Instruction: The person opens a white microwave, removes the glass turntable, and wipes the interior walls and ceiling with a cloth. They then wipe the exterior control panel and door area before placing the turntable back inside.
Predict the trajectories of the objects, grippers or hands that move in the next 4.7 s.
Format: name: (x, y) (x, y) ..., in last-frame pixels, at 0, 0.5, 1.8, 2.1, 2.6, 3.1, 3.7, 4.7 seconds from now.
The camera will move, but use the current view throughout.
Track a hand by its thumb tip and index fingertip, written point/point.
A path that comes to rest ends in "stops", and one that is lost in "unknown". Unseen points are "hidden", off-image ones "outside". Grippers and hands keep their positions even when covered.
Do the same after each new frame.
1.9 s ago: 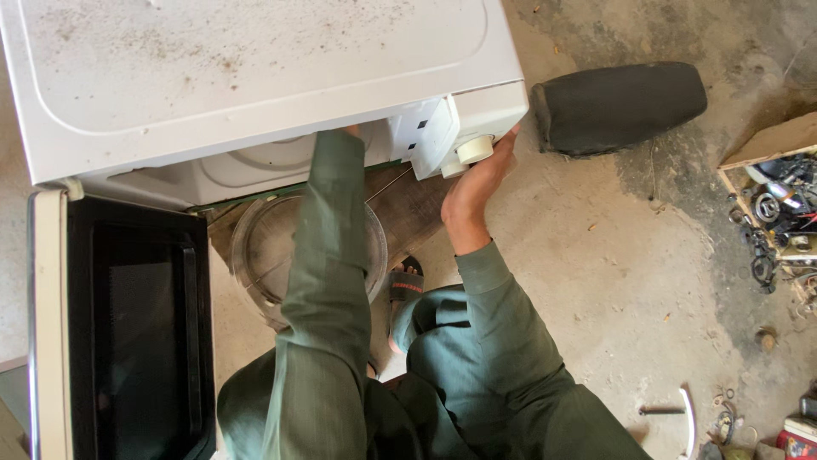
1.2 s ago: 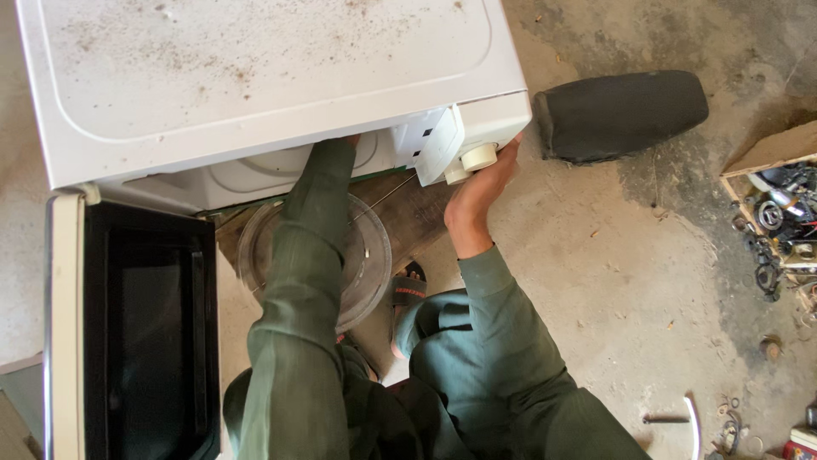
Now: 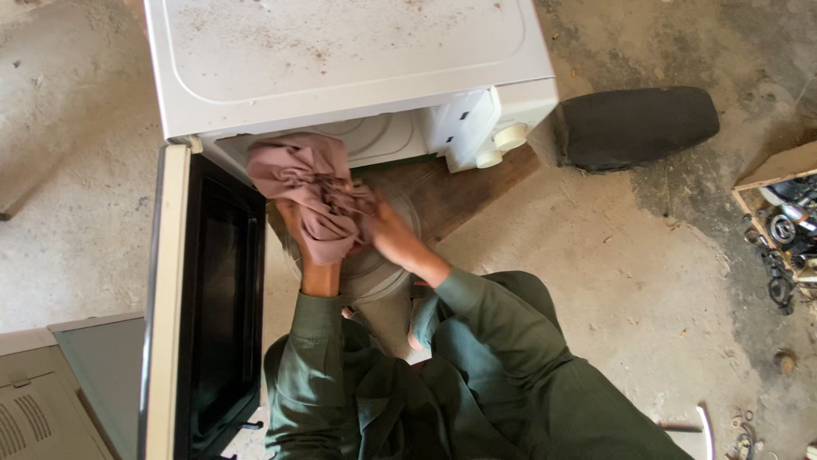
pink cloth: (313, 192) (394, 190) hidden (299, 143) hidden hidden hidden hidden
left hand: (319, 188)/(320, 172) (383, 209)/(394, 179) (352, 180)/(351, 174) (351, 181)/(351, 173) (350, 181)/(349, 173) (349, 179)/(349, 173) (351, 178)/(350, 174) (351, 183)/(350, 167)
right hand: (362, 195)/(355, 184) (390, 187)/(390, 161) (309, 113)/(311, 110) (307, 140)/(306, 139) (297, 135)/(293, 111) (372, 116)/(374, 98) (376, 95)/(375, 88) (305, 117)/(302, 111)

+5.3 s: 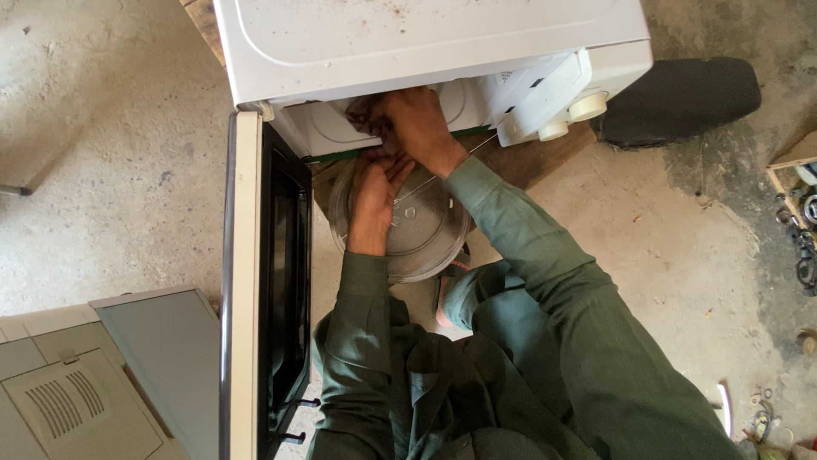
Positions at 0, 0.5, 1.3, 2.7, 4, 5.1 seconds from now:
pink cloth: (368, 115) (345, 112) (321, 110) hidden (431, 97) (355, 112)
right hand: (381, 116)/(375, 111) (348, 102)/(337, 92) (324, 106)/(319, 91) (420, 71)/(422, 58) (443, 85)/(434, 65) (366, 105)/(360, 86)

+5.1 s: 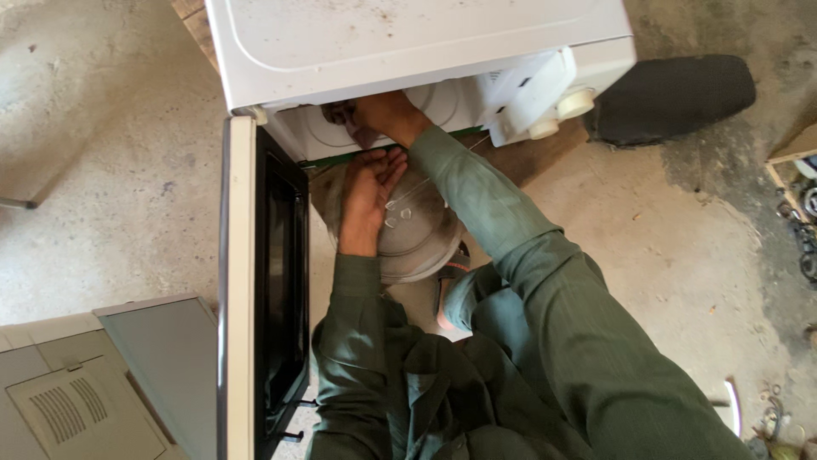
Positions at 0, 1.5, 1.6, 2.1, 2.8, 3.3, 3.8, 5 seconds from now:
pink cloth: (349, 119) (378, 122) (349, 126) (329, 136) (319, 129) (319, 138) hidden (315, 123)
right hand: (359, 111)/(352, 93) (393, 135)/(365, 120) (368, 145)/(340, 128) (328, 140)/(317, 104) (320, 110)/(324, 101) (311, 125)/(309, 102) (319, 110)/(322, 101) (330, 98)/(313, 86)

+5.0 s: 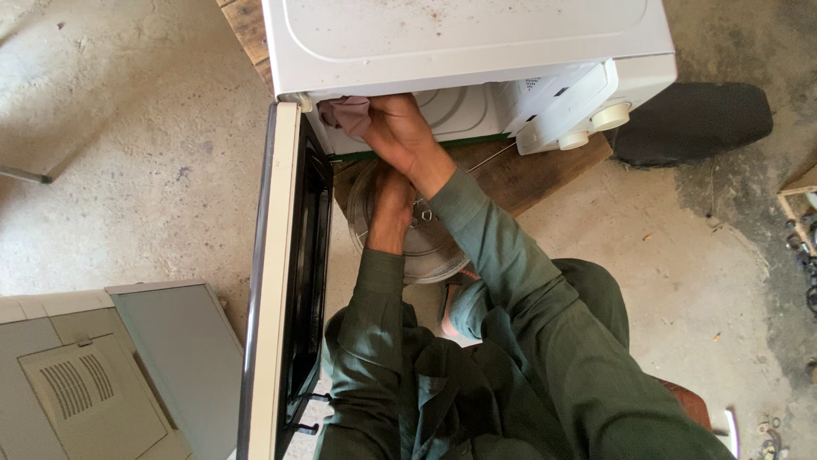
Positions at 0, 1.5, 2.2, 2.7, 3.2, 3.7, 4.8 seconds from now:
pink cloth: (345, 115) (415, 108) (354, 119) (462, 108) (392, 114) (459, 146) (574, 69)
left hand: (405, 154)/(403, 142) (404, 165)/(398, 153) (408, 156)/(403, 142) (407, 165)/(403, 154) (394, 160)/(388, 145) (411, 151)/(420, 143) (562, 108)/(581, 73)
right hand: (362, 91)/(346, 78) (432, 91)/(430, 71) (384, 109)/(385, 80) (461, 108)/(487, 89) (416, 104)/(409, 78) (488, 143)/(481, 141) (637, 110)/(598, 88)

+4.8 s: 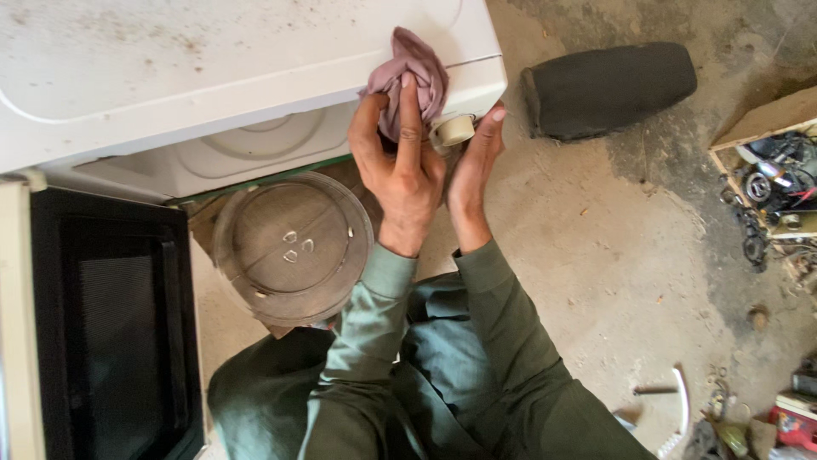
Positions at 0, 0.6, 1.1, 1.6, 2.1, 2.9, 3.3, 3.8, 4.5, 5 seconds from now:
pink cloth: (410, 79) (402, 105) (392, 150) (396, 98) (397, 150) (396, 160) (407, 112) (421, 185) (344, 194) (346, 167)
left hand: (413, 123)/(410, 85) (408, 136)/(403, 99) (394, 165)/(391, 135) (406, 124)/(398, 94) (397, 166)/(394, 140) (406, 178)/(402, 156) (414, 135)/(405, 115) (400, 173)/(402, 174) (284, 164)/(290, 179) (361, 195)/(335, 153)
right hand: (502, 117)/(470, 89) (505, 110)/(473, 84) (503, 109)/(489, 79) (499, 108)/(471, 84) (499, 113)/(477, 91) (505, 109)/(474, 87) (503, 109)/(464, 91) (511, 111)/(480, 88) (400, 158)/(385, 163) (398, 155)/(383, 180)

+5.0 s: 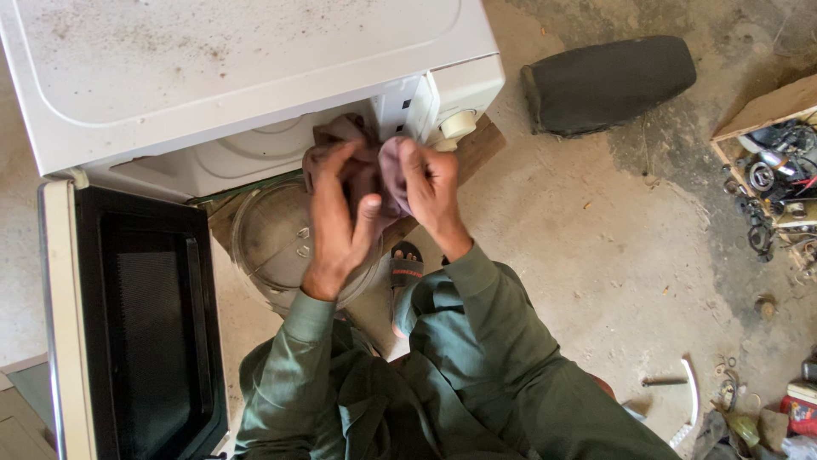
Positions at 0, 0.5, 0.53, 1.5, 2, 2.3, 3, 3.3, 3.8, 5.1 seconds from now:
pink cloth: (360, 164) (350, 183) (349, 182) (412, 170) (430, 163) (423, 159) (415, 165) (415, 175) (420, 174) (403, 175)
left hand: (374, 189)/(350, 150) (288, 158)/(300, 164) (287, 156)/(297, 163) (411, 204)/(399, 159) (402, 198)/(399, 162) (399, 194)/(398, 162) (384, 180)/(387, 156) (380, 180)/(384, 159) (383, 182)/(388, 163) (388, 176)/(381, 149)
right hand: (408, 150)/(395, 175) (371, 209)/(376, 209) (370, 210)/(375, 209) (426, 146)/(441, 123) (472, 116)/(490, 80) (451, 123)/(461, 90) (457, 118)/(456, 100) (506, 98)/(511, 96) (492, 110)/(501, 86) (423, 146)/(428, 134)

